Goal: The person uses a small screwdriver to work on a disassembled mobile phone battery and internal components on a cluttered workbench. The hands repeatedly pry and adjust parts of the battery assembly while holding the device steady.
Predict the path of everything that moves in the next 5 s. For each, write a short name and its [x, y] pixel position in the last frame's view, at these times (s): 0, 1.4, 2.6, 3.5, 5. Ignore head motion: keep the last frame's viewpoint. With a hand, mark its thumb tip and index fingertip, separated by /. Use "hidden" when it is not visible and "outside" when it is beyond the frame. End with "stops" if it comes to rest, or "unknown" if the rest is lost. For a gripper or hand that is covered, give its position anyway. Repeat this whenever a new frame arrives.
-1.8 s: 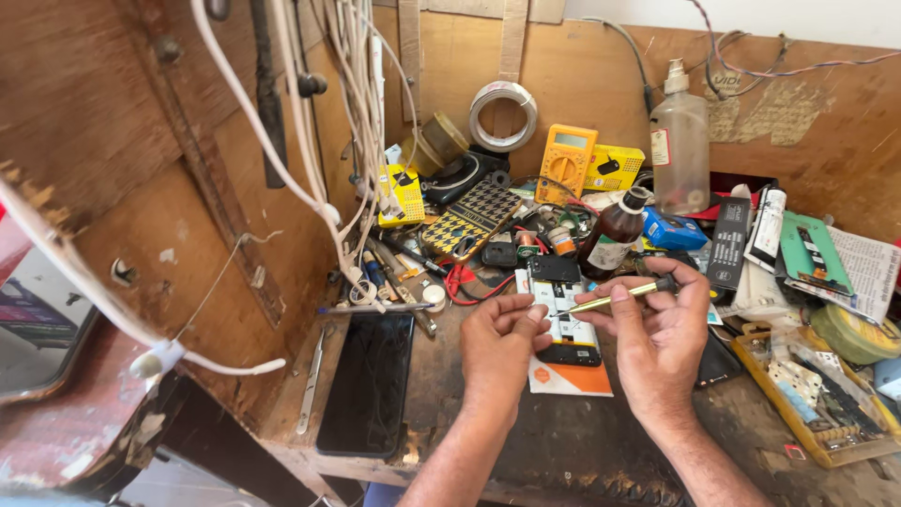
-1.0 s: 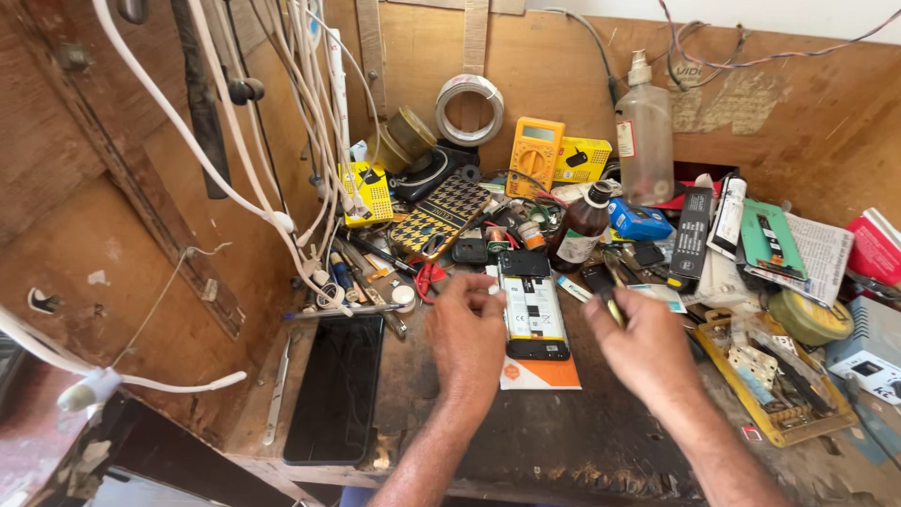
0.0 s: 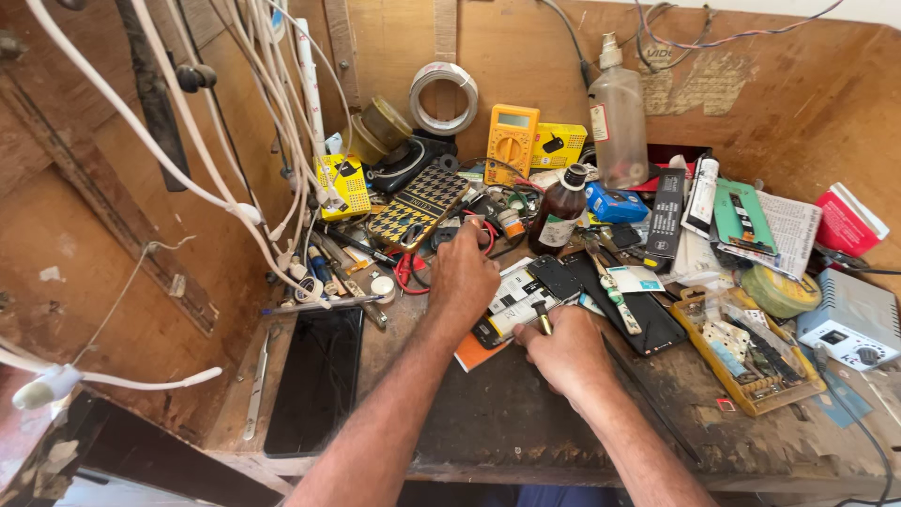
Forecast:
small brass screwdriver with black cap: [545, 323] [533, 282] [535, 284] [532, 279] [475, 270]
opened phone with exposed white battery: [525, 300] [507, 292] [507, 292] [504, 288] [506, 282]
orange and white card: [479, 348] [485, 324] [485, 324] [485, 324] [431, 310]
left hand: [493, 263]/[483, 234] [492, 271]/[478, 260] [495, 273]/[478, 260] [481, 272]/[468, 258] [485, 329]/[426, 265]
right hand: [518, 332]/[530, 343] [508, 282]/[515, 280] [509, 277]/[515, 275] [514, 276]/[525, 276] [464, 274]/[473, 267]

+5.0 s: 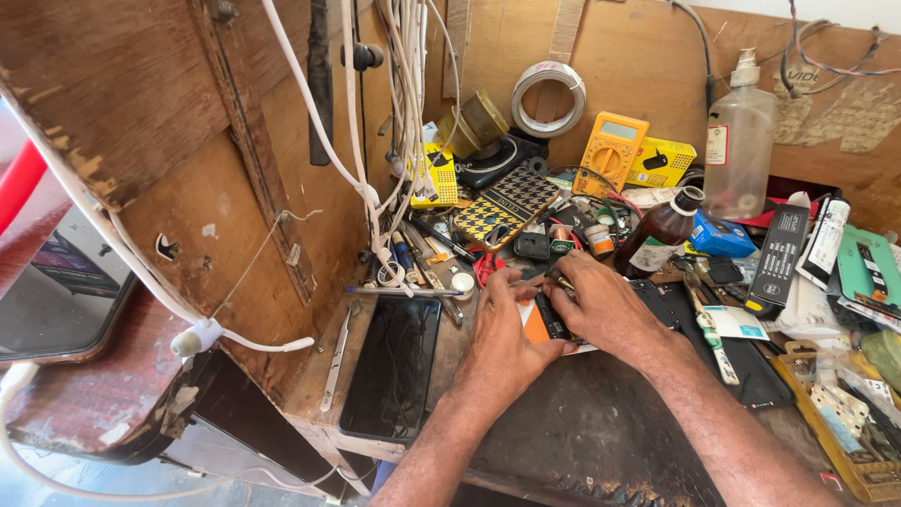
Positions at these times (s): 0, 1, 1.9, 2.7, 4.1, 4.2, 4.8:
small brass screwdriver with black cap: [563, 286] [580, 312] [570, 317] [580, 311] [573, 314] stops
right hand: [551, 288]/[560, 282] [568, 322]/[575, 308] [559, 324]/[565, 309] [559, 320]/[571, 312] [553, 321]/[562, 315] stops

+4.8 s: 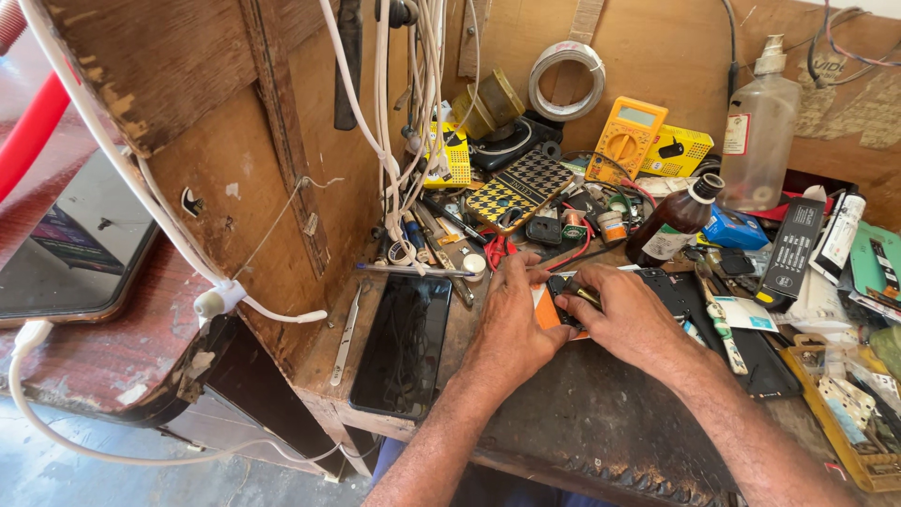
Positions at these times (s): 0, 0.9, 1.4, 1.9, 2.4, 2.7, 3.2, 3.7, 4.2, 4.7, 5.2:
small brass screwdriver with black cap: [584, 294] [650, 254] [631, 257] [628, 267] [624, 269] [624, 270] [621, 269] [601, 258] [597, 247] [591, 245] [587, 262]
right hand: [564, 302]/[572, 295] [665, 223]/[644, 230] [625, 255]/[674, 215] [617, 267]/[659, 227] [613, 268]/[653, 229] [611, 269]/[651, 230] [608, 270]/[643, 231] [582, 261]/[609, 226] [575, 260]/[596, 236] [566, 259]/[582, 238] [577, 263]/[607, 248]

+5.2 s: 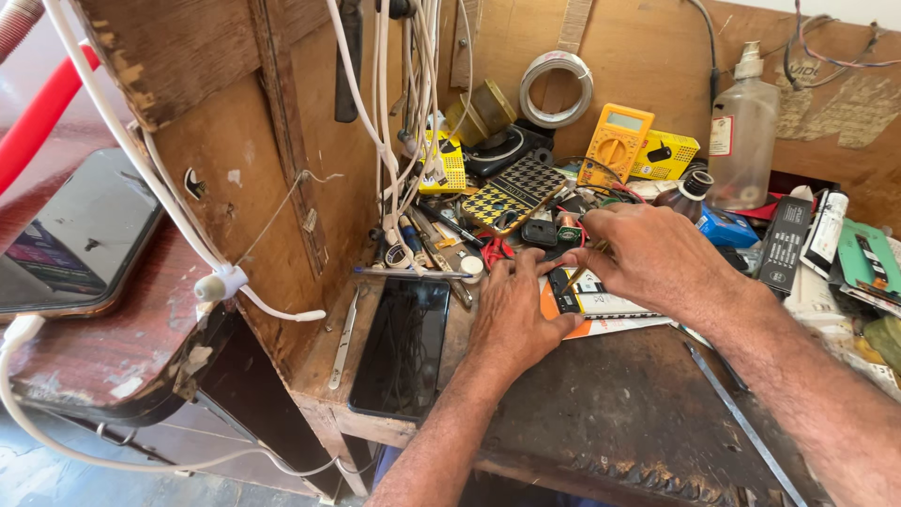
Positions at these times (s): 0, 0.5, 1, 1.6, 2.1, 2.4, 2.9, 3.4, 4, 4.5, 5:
small brass screwdriver with black cap: [586, 262] [596, 255] [595, 251] [595, 250] [582, 248] [580, 268] [596, 249] [603, 251] [647, 266] [642, 276] [841, 329]
left hand: [577, 326]/[536, 256] [580, 323]/[538, 252] [582, 325]/[544, 257] [577, 322]/[538, 255] [582, 325]/[541, 253] [579, 323]/[539, 255] [580, 322]/[541, 252] [577, 324]/[536, 255] [581, 332]/[540, 246] [580, 331]/[543, 248] [586, 337]/[559, 260]
right hand: [576, 264]/[605, 248] [585, 269]/[592, 251] [580, 273]/[583, 251] [585, 270]/[583, 259] [573, 264]/[573, 255] [571, 265]/[588, 257] [591, 269]/[590, 257] [587, 268]/[592, 253] [631, 259]/[648, 259] [623, 276]/[637, 278] [824, 286]/[814, 306]

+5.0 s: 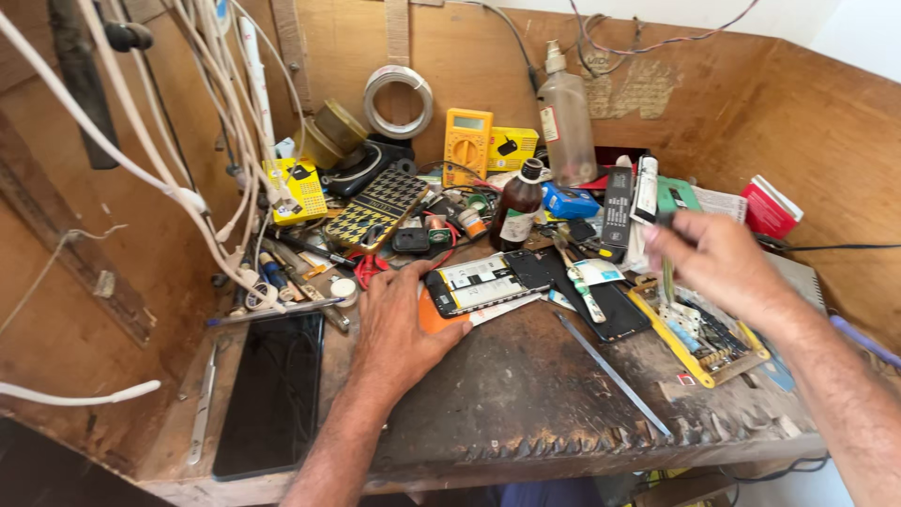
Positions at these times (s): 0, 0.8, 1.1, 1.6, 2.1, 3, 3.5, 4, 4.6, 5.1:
small brass screwdriver with black cap: [666, 268] [639, 292] [647, 290] [647, 290] [631, 299] [612, 270] [471, 286] [468, 293] [494, 266] [490, 304]
left hand: [467, 330]/[427, 263] [465, 328]/[427, 264] [466, 328]/[427, 263] [465, 327]/[429, 262] [466, 326]/[428, 263] [464, 326]/[425, 263] [450, 322]/[413, 261] [448, 321]/[413, 261] [452, 323]/[414, 262] [425, 307]/[416, 265]
right hand: [645, 235]/[646, 253] [613, 315]/[627, 309] [619, 313]/[628, 307] [627, 312]/[630, 303] [604, 318]/[613, 309] [594, 281]/[609, 271] [456, 298]/[461, 288] [455, 305]/[459, 298] [471, 275]/[474, 278] [473, 317]/[479, 310]

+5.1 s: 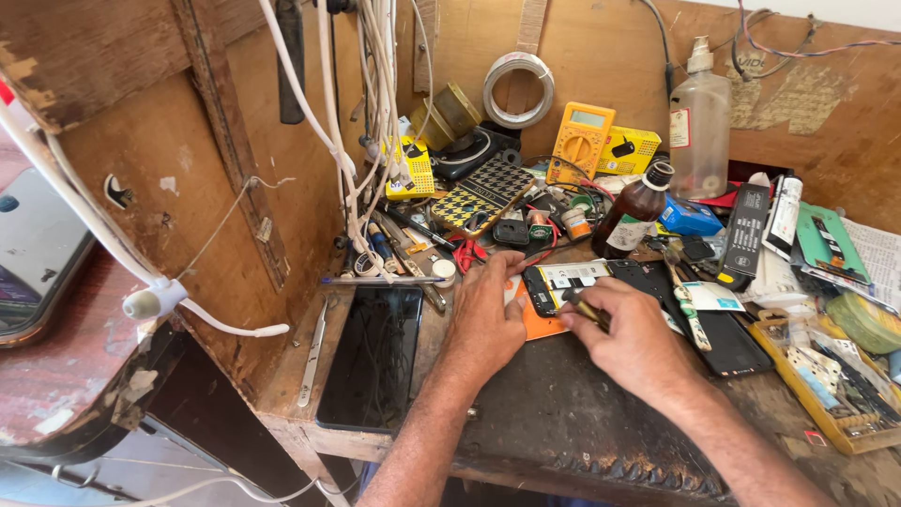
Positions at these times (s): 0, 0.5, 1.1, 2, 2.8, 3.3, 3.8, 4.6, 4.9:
small brass screwdriver with black cap: [587, 311] [574, 315] [582, 289] [558, 300] [567, 298] [569, 301] [562, 306] [569, 282] [579, 274]
opened phone with exposed white battery: [583, 283] [584, 281] [577, 285] [588, 283] [586, 281] [587, 283] [588, 280] [553, 273] [553, 273]
left hand: [518, 302]/[517, 259] [525, 308]/[522, 261] [552, 332]/[532, 270] [540, 320]/[524, 253] [535, 320]/[524, 251] [524, 324]/[527, 252] [509, 312]/[517, 250] [535, 279]/[538, 265] [540, 282]/[542, 268]
right hand: [567, 321]/[572, 316] [559, 329]/[557, 311] [566, 294]/[580, 286] [550, 309]/[555, 295] [548, 306]/[556, 298] [551, 311]/[555, 299] [548, 313]/[547, 296] [550, 284]/[553, 277] [551, 281]/[559, 276]

